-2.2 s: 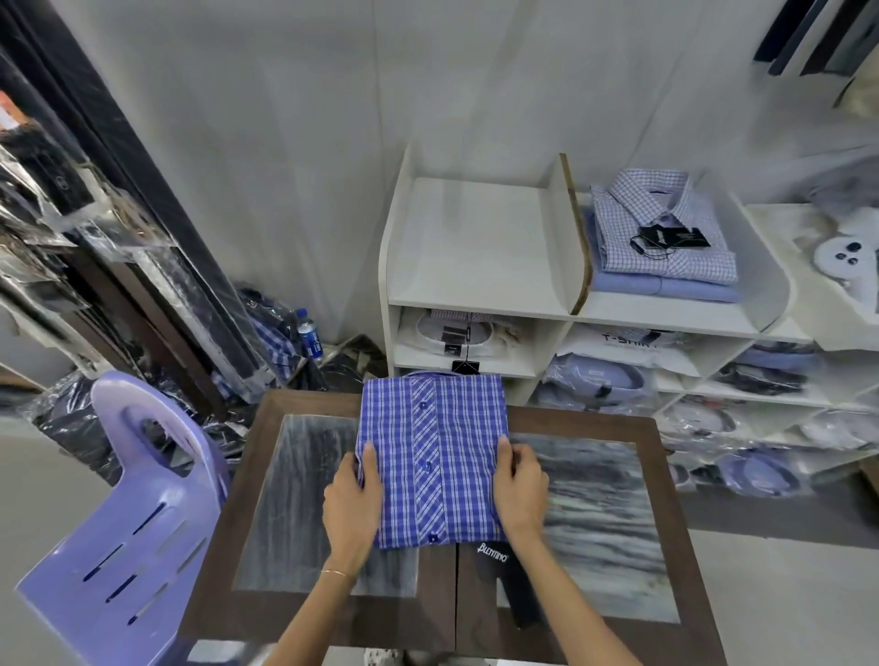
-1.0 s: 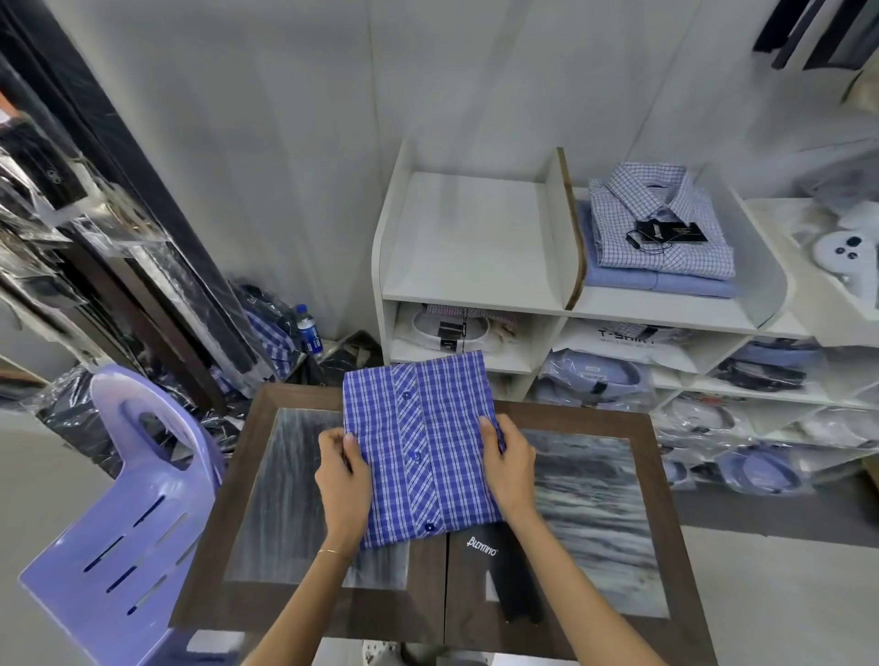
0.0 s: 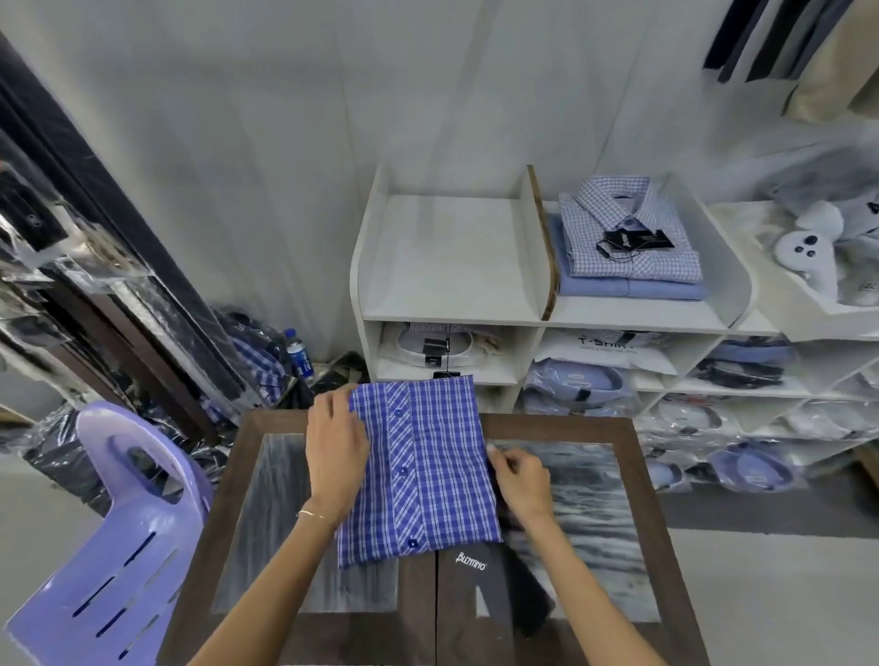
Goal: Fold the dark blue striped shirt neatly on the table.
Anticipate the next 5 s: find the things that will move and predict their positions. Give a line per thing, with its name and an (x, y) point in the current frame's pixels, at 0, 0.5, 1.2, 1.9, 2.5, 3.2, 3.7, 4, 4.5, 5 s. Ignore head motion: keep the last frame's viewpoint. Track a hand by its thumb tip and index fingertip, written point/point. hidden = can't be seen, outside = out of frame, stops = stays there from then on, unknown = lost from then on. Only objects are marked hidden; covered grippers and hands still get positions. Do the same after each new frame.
dark blue plaid shirt: (416, 470) (415, 476) (539, 486) (507, 463) (467, 488) (465, 477) (469, 476) stops
left hand: (351, 420)/(351, 392) (448, 444)/(490, 437) (592, 421)/(595, 419) (434, 445)/(443, 438) (453, 443)/(468, 437) (577, 539)/(589, 485) (482, 564)/(467, 488) (499, 546)/(500, 494) (483, 532)/(491, 491) (407, 486)/(406, 499)
right hand: (487, 446)/(485, 465) (473, 481)/(489, 495) (612, 475)/(637, 515) (451, 501)/(456, 468) (484, 471)/(483, 473) (577, 547)/(583, 487) (489, 560)/(471, 492) (498, 454)/(479, 433) (506, 448)/(488, 431) (526, 481)/(537, 490)

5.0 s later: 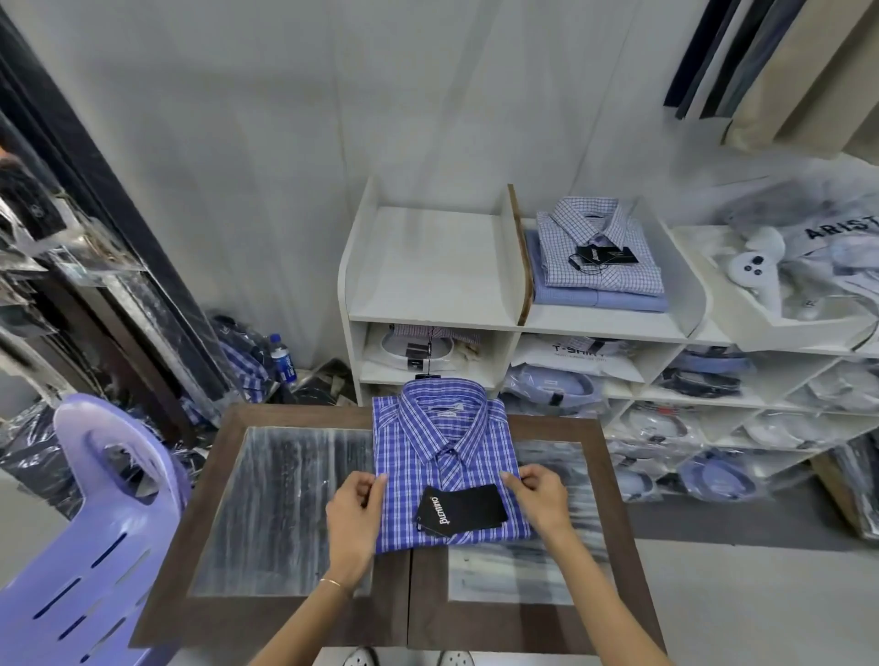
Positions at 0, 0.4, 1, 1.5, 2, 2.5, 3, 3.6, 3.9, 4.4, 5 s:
dark blue plaid shirt: (449, 468) (442, 508) (434, 492) (433, 493) (431, 490) (431, 484) (431, 486) (428, 491) (434, 494) (498, 513) (646, 567)
left hand: (385, 476)/(384, 488) (376, 470)/(376, 481) (367, 439)/(370, 454) (364, 464)/(364, 473) (431, 534)/(447, 513) (380, 494)/(385, 477) (388, 472)/(374, 479) (380, 467)/(391, 469) (386, 471)/(390, 454) (447, 484)/(451, 464) (595, 538)/(583, 510)
right hand: (499, 475)/(509, 483) (506, 477)/(512, 485) (492, 462)/(493, 478) (489, 470)/(499, 478) (444, 476)/(452, 467) (488, 466)/(517, 446) (490, 475)/(496, 498) (495, 483)/(477, 486) (508, 485)/(477, 487) (572, 509)/(539, 509) (724, 564)/(685, 566)

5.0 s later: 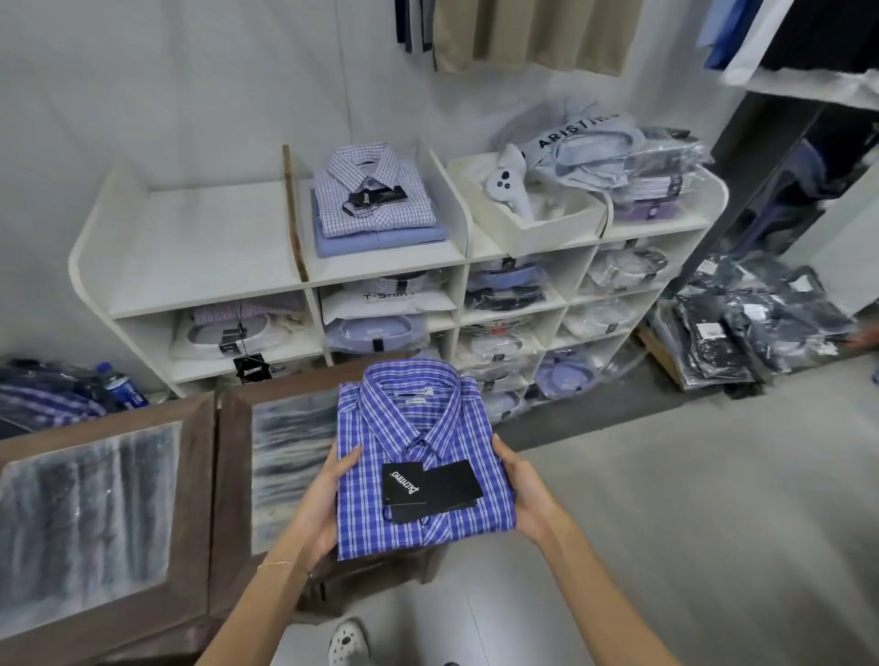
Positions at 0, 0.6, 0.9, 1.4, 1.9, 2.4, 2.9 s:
dark blue plaid shirt: (422, 461) (421, 353) (408, 281) (385, 163) (374, 166) (373, 179) (377, 169)
left hand: (366, 451)/(366, 432) (371, 343)/(371, 333) (361, 273)/(365, 273) (337, 146)/(338, 149) (331, 149)/(330, 157) (333, 165)/(331, 173) (327, 148)/(320, 143)
right hand: (484, 437)/(459, 450) (476, 336)/(458, 341) (461, 260)/(444, 262) (428, 147)/(417, 144) (411, 152)/(404, 153) (411, 172)/(407, 167) (409, 162)/(418, 147)

